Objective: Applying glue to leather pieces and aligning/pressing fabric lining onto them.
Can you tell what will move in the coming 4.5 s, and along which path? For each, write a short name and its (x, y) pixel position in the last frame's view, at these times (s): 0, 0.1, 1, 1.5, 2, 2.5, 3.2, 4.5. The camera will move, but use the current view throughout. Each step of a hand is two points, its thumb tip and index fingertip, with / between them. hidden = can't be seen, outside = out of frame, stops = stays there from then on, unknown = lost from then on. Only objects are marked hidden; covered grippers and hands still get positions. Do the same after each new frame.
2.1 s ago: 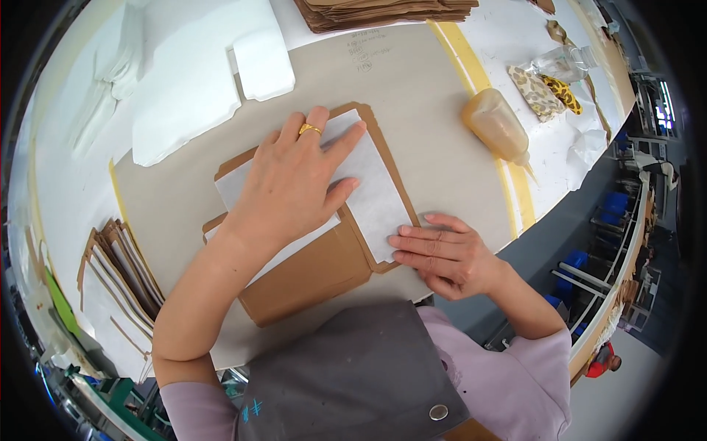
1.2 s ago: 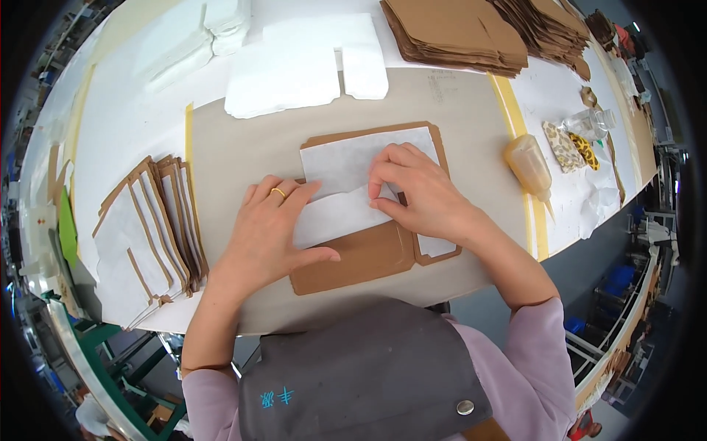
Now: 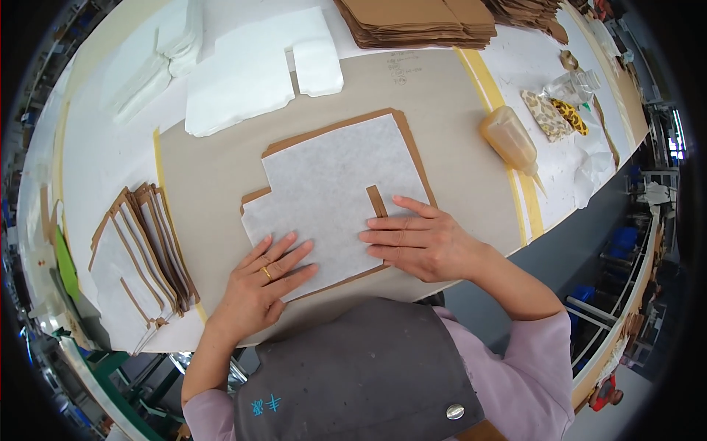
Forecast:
brown leather piece: (374, 198) (374, 198) (374, 198) (374, 198) (377, 198) (381, 196) (379, 240) (130, 286)
white fabric lining: (331, 204) (331, 204) (331, 204) (331, 204) (331, 201) (339, 199) (342, 230) (120, 277)
left hand: (278, 291)/(315, 268) (282, 291)/(313, 272) (331, 312)/(333, 260) (302, 297)/(255, 260) (297, 264)/(255, 226) unknown
right hand: (390, 258)/(374, 251) (400, 268)/(386, 257) (417, 257)/(399, 202) (337, 144)/(329, 125) (344, 125)/(342, 118) (364, 119)/(364, 111) (444, 152)/(439, 98) (513, 137)/(505, 125)

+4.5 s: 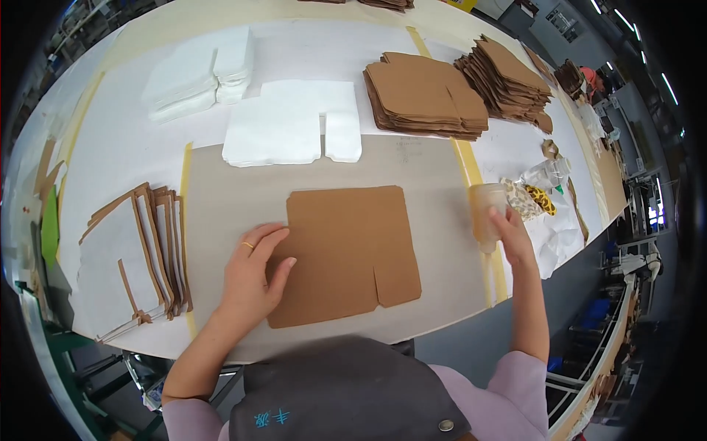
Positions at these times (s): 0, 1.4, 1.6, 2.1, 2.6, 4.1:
plastic glue bottle: (488, 213) (452, 236) (425, 230) (388, 213) (355, 223) (471, 189)
left hand: (287, 262)/(285, 235) (259, 258)/(266, 240) (263, 257)/(268, 239) (255, 251)/(261, 234) (246, 242)/(249, 226) (218, 220)/(226, 231)
right hand: (486, 214)/(482, 205) (440, 249)/(466, 233) (413, 247)/(441, 225) (382, 236)/(410, 201) (354, 249)/(377, 210) (474, 186)/(476, 176)

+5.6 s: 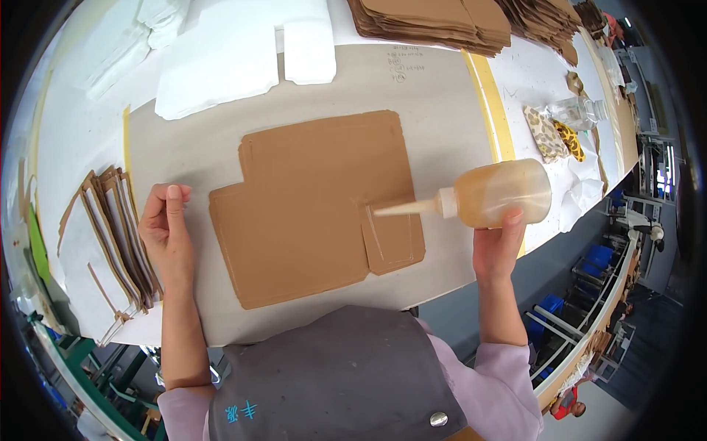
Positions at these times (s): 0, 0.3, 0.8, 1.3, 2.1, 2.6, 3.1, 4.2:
white fabric lining: hidden hidden hidden hidden hidden (233, 47) (215, 53) outside
plastic glue bottle: (497, 194) (467, 194) (473, 235) (379, 268) (503, 168) stops
left hand: (173, 187)/(185, 196) (175, 188)/(187, 197) (172, 186)/(186, 194) (192, 180)/(204, 185) (188, 157)/(180, 140) (213, 122)/(177, 63) (204, 59)/(187, 36) unknown
right hand: (504, 210)/(495, 174) (468, 212)/(480, 172) (467, 259)/(478, 210) (368, 310)/(386, 241) (290, 124)/(282, 85) (212, 97)/(217, 91) (221, 19)/(225, 21) unknown

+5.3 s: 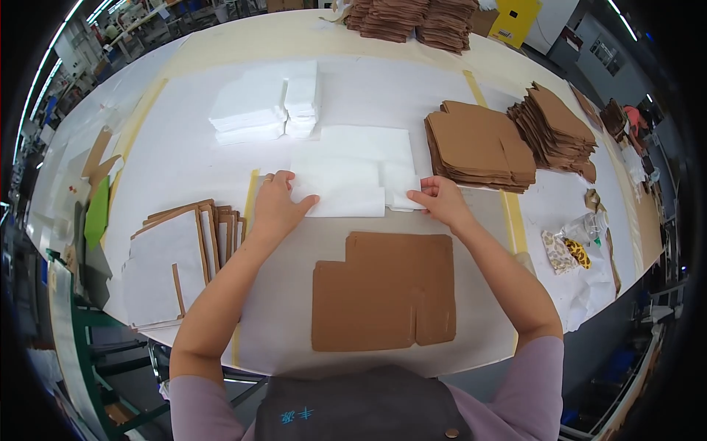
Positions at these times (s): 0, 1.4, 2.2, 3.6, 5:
white fabric lining: (353, 185) (387, 276) (384, 276) (384, 276) (393, 271)
left hand: (315, 198)/(291, 178) (326, 290)/(338, 274) (330, 290)/(338, 275) (324, 294)/(331, 279) (384, 323)/(370, 259)
right hand: (408, 192)/(421, 185) (451, 285)/(446, 269) (448, 281)/(443, 265) (448, 277)/(445, 265) (444, 276)/(441, 264)

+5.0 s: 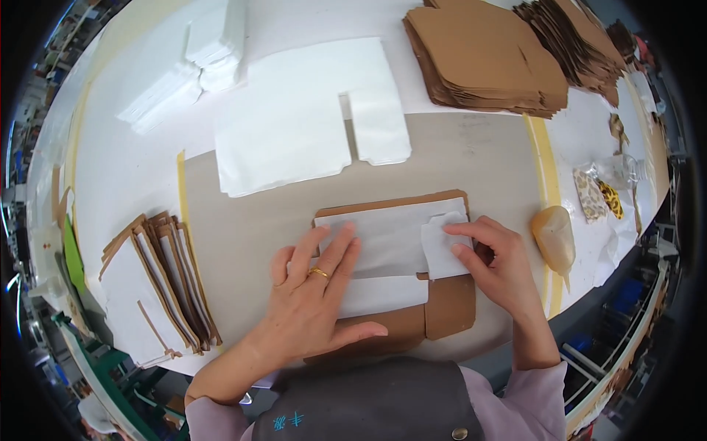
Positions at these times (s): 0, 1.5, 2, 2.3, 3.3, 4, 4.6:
white fabric lining: (387, 251) (414, 247) (401, 244) (399, 245) (396, 247) (399, 244) (401, 243)
left hand: (383, 327)/(352, 243) (403, 322)/(428, 243) (374, 326)/(366, 314) (376, 332)/(366, 321) (378, 327)/(373, 322) stops
right hand: (458, 248)/(454, 230) (473, 299)/(471, 268) (464, 317)/(458, 312) (457, 324)/(451, 317) (453, 325)/(445, 321) (443, 342)/(437, 320) (428, 301)/(442, 229)

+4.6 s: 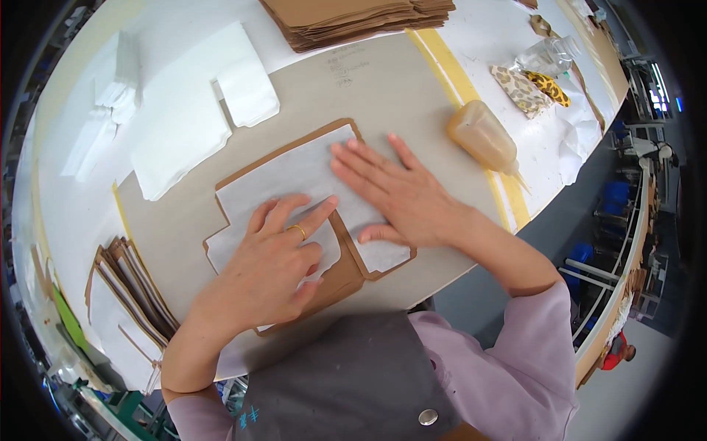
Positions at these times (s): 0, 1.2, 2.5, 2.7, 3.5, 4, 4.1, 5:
white fabric lining: (307, 192) (295, 230) (294, 210) (274, 242) (297, 227) stops
left hand: (309, 280)/(297, 275) (272, 338)/(225, 283) (279, 345)/(256, 323) (280, 345)/(257, 323) (256, 342)/(232, 296) (279, 358)/(260, 308) (302, 351)/(286, 291) (259, 201)/(255, 175)
right hand: (357, 242)/(341, 165) (337, 326)/(286, 270) (271, 238)/(266, 246) (269, 335)/(243, 300) (308, 354)/(258, 305) (377, 305)/(339, 272) (378, 272)/(350, 225) (331, 172)/(319, 140)

